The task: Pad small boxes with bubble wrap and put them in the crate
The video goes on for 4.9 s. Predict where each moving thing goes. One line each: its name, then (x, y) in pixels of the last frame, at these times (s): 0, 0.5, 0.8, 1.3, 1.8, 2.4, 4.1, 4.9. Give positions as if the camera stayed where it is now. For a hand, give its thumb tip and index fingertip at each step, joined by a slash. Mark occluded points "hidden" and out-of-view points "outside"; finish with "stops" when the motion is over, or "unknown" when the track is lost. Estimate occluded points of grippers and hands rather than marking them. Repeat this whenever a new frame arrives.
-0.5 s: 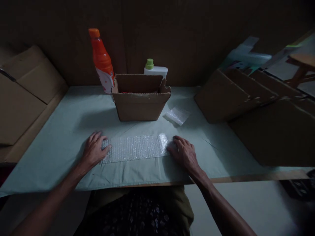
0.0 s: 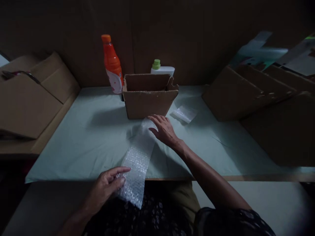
long bubble wrap strip: (138, 162) (144, 145) (144, 144) (144, 142) (145, 144) (145, 145) (152, 152) (175, 95)
left hand: (124, 178)/(128, 169) (130, 165)/(133, 158) (126, 156)/(125, 146) (126, 164)/(134, 161) (134, 154)/(137, 151) (136, 152)/(140, 147) (137, 146)/(135, 134) (135, 116)/(137, 110)
right hand: (152, 128)/(149, 120) (149, 164)/(147, 149) (148, 160)/(146, 146) (144, 170)/(143, 159) (148, 167)/(147, 159) (150, 163)/(148, 155) (156, 155)/(154, 155) (180, 96)/(183, 95)

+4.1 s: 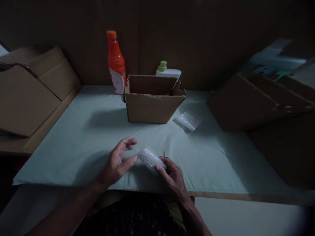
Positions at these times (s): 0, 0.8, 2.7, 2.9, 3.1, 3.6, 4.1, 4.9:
small cardboard box with red packets: (153, 101) (154, 103) (131, 117) (127, 119) (128, 119) (119, 120) (197, 133) (312, 169)
long bubble wrap strip: (152, 161) (182, 102) hidden hidden hidden hidden hidden hidden
small folded bubble wrap piece: (188, 121) (188, 121) (188, 121) (186, 119) (185, 108) (151, 100) stops
left hand: (136, 155)/(135, 140) (136, 120)/(139, 114) (114, 127)/(109, 117) (103, 136)/(99, 125) (106, 136)/(102, 126) unknown
right hand: (156, 165)/(154, 164) (188, 103)/(191, 101) (160, 137)/(160, 121) (187, 128)/(187, 121) (188, 111)/(184, 114) (159, 121)/(152, 115) (237, 160)/(215, 145) (305, 206)/(310, 199)

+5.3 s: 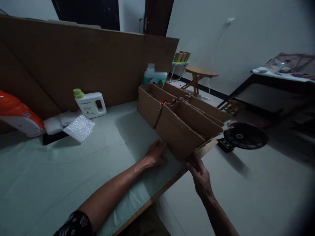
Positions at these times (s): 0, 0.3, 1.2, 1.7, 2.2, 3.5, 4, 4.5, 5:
small cardboard box with red packets: (185, 130) (177, 128) stops
left hand: (165, 162)/(166, 144) (157, 223)/(162, 196) (111, 200)/(129, 185) (113, 198)/(129, 183) (112, 201)/(124, 187) (111, 200)/(124, 187) (111, 202)/(125, 188) (112, 203)/(126, 187) (112, 200)/(128, 184)
right hand: (186, 161)/(189, 152) (165, 159)/(162, 152) (147, 126)/(149, 118) (140, 134)/(139, 128) (136, 132)/(137, 130) (136, 131)/(138, 130) (137, 132)/(138, 130) (137, 132)/(138, 131) (133, 104)/(134, 103)

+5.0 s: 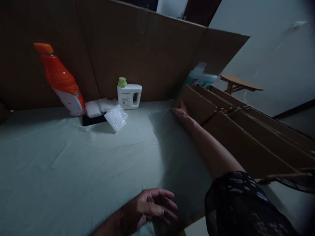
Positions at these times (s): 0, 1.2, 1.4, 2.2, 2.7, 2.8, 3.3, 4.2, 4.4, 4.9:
small cardboard box with white package: hidden hidden hidden (86, 168) (94, 167) (97, 165) (104, 161) (84, 172) (69, 176) (57, 148)

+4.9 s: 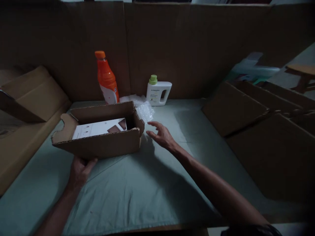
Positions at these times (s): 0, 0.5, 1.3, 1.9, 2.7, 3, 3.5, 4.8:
small folded bubble wrap piece: (145, 111) (156, 118) (159, 125) stops
long bubble wrap strip: (125, 100) (125, 100) (151, 93) (174, 143) (153, 167) (153, 167) (150, 176) (158, 188)
left hand: (99, 156)/(90, 145) (97, 155)/(89, 145) (98, 157)/(91, 148) (95, 157)/(86, 144) (95, 158)/(87, 146) (91, 157)/(79, 144) (125, 189)/(132, 187) (147, 226)/(154, 216)
right hand: (146, 133)/(145, 124) (165, 124)/(162, 123) (160, 98)/(158, 93) (190, 156)/(185, 148) (140, 154)/(139, 134) (142, 146)/(137, 132) (167, 150)/(166, 147) (177, 205)/(168, 186)

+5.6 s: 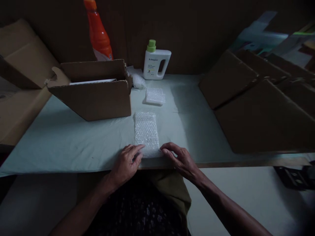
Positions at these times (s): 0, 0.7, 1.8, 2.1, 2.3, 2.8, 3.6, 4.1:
long bubble wrap strip: (147, 135) (147, 139) (145, 138) (138, 151) (141, 151) (135, 152) (116, 52) hidden
left hand: (141, 154)/(146, 147) (138, 156)/(143, 147) (132, 152)/(129, 141) (139, 154)/(142, 147) (140, 153)/(142, 149) (134, 148)/(130, 147) (136, 127)/(136, 129) (138, 132)/(140, 132)
right hand: (164, 151)/(161, 153) (156, 154)/(152, 152) (150, 146)/(147, 143) (146, 153)/(143, 149) (146, 154)/(148, 140) (143, 153)/(143, 149) (127, 43)/(130, 45) unknown

